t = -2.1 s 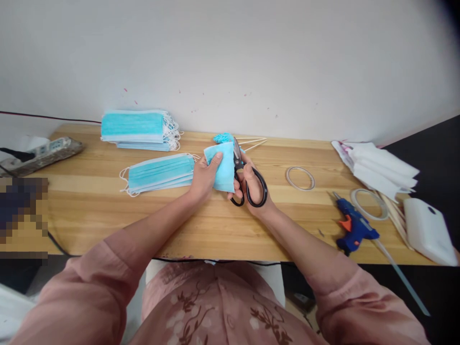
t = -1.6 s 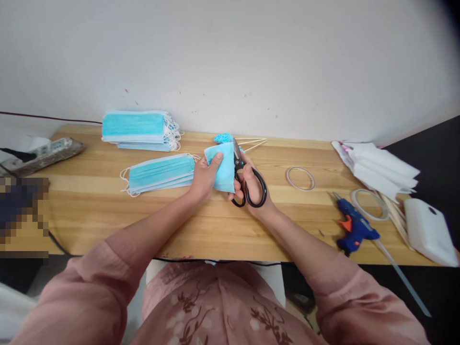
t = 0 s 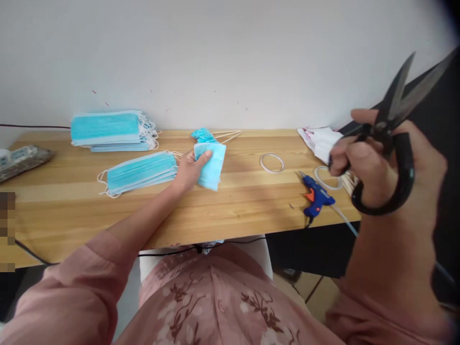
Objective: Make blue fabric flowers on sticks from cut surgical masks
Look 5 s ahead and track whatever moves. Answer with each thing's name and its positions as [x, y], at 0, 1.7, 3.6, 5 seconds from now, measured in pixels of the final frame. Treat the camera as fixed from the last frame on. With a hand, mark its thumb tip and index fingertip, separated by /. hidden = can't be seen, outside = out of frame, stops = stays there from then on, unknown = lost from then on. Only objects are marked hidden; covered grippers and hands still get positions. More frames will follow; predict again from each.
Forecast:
black-handled scissors: [388, 144] hidden [279, 170] [234, 178]
blue cut mask piece: [211, 165] [290, 239] outside [182, 148]
blue hot glue gun: [316, 196] [306, 203] [55, 176] [55, 176]
left hand: [213, 150]/[211, 155] [293, 226]/[290, 227] outside [175, 132]/[179, 140]

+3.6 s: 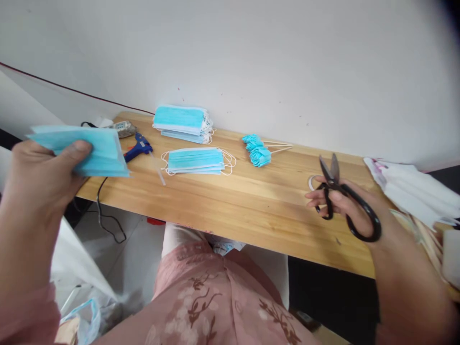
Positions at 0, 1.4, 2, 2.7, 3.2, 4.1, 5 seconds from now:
black-handled scissors: [341, 196] [278, 190] [288, 195] stops
blue cut mask piece: [86, 150] [236, 149] [241, 149] [243, 150] [240, 154] [253, 178] [272, 167]
left hand: [91, 143]/[92, 145] [237, 133]/[235, 141] [243, 135]/[240, 142] [240, 135]/[240, 141] [245, 140]/[240, 150] [268, 163]/[257, 172] [268, 178]/[261, 182]
right hand: [321, 189]/[315, 181] [281, 191]/[273, 178] [252, 167]/[257, 169] [256, 169]/[263, 176] [245, 177]/[249, 184] [258, 156]/[258, 162] [287, 144]/[283, 149]

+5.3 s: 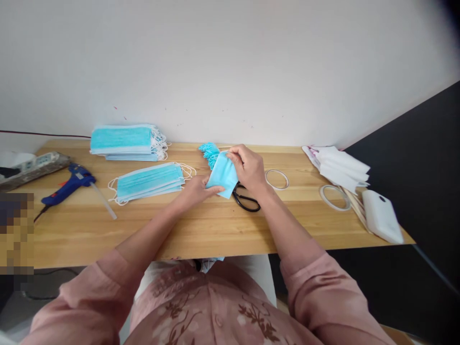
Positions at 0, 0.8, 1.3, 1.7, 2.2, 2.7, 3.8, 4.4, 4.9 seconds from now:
black-handled scissors: [244, 198] [244, 198] [244, 198] [239, 197] [262, 217] [272, 186] stops
blue cut mask piece: [224, 175] [219, 158] [201, 157] [197, 156] [196, 151] [188, 168] [199, 183] [218, 165] [205, 170]
white-backed cut mask piece: hidden hidden hidden hidden hidden hidden hidden [177, 174] [162, 176]
small white tape ring: [277, 179] [277, 179] [277, 179] [277, 179] [277, 179] [291, 182] stops
left hand: [226, 190]/[218, 191] [219, 150]/[216, 155] [199, 145]/[198, 148] [195, 143]/[194, 148] [195, 137]/[194, 144] [189, 157]/[188, 158] [199, 170]/[199, 174] [182, 162]/[181, 172] [191, 159]/[214, 175]
right hand: [228, 152]/[227, 158] [239, 139]/[223, 147] [210, 171]/[218, 176] [232, 185]/[228, 183] [271, 219]/[270, 205] [293, 188]/[289, 193] [207, 171]/[214, 177] [229, 161]/[231, 161] [215, 178]/[212, 180]

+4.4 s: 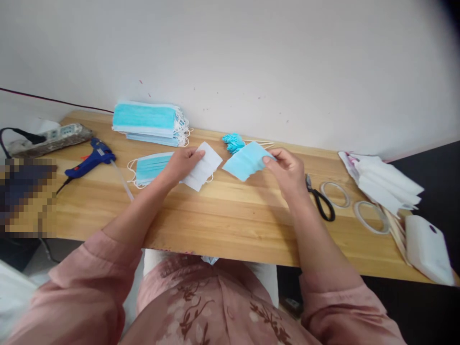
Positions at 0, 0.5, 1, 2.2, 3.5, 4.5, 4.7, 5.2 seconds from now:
blue cut mask piece: [247, 161] [233, 166] [225, 168] [235, 172] [233, 180] [237, 173] stops
white-backed cut mask piece: [202, 166] [192, 169] stops
left hand: [205, 152]/[203, 163] [220, 151]/[242, 172] [221, 159]/[226, 160] [228, 159]/[231, 169] [233, 177]/[230, 180] [229, 178]/[228, 168] [228, 177]/[226, 170] [235, 191]/[236, 180]
right hand: [261, 159]/[262, 159] [244, 177]/[240, 178] [234, 181]/[230, 184] [246, 167]/[246, 165] [237, 174]/[237, 178] [247, 167]/[247, 173] stops

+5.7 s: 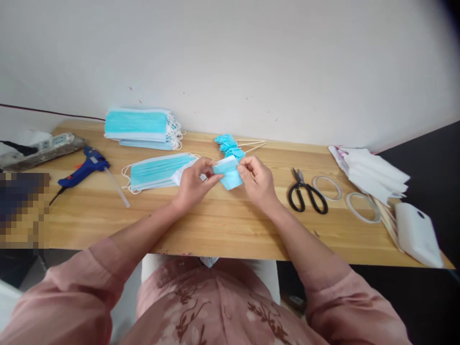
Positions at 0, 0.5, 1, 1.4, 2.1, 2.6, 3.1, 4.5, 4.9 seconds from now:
blue cut mask piece: [229, 172] [234, 169] [234, 164] [230, 164] [235, 170] stops
left hand: [225, 176]/[217, 170] [233, 167]/[220, 169] [231, 159]/[222, 162] [224, 155]/[218, 160] [231, 162]/[225, 165] [233, 163]/[225, 166] [233, 162]/[226, 166] [224, 156]/[221, 163] [243, 172]/[233, 177]
right hand: [238, 167]/[239, 172] [246, 164]/[245, 167] [247, 161]/[246, 165] [241, 162]/[239, 165] [243, 161]/[242, 169] [245, 159]/[241, 167] stops

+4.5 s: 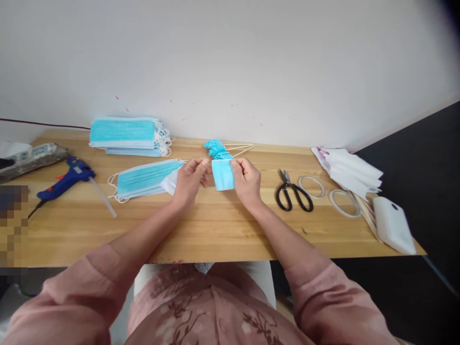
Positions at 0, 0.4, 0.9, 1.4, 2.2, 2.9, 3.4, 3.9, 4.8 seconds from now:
left hand: [211, 159]/[208, 166] [229, 174]/[221, 180] [224, 171]/[218, 181] [227, 174]/[227, 175] [219, 168]/[215, 170] [220, 166]/[218, 171] [220, 165]/[217, 173] [221, 167]/[217, 172] [213, 162]/[209, 168]

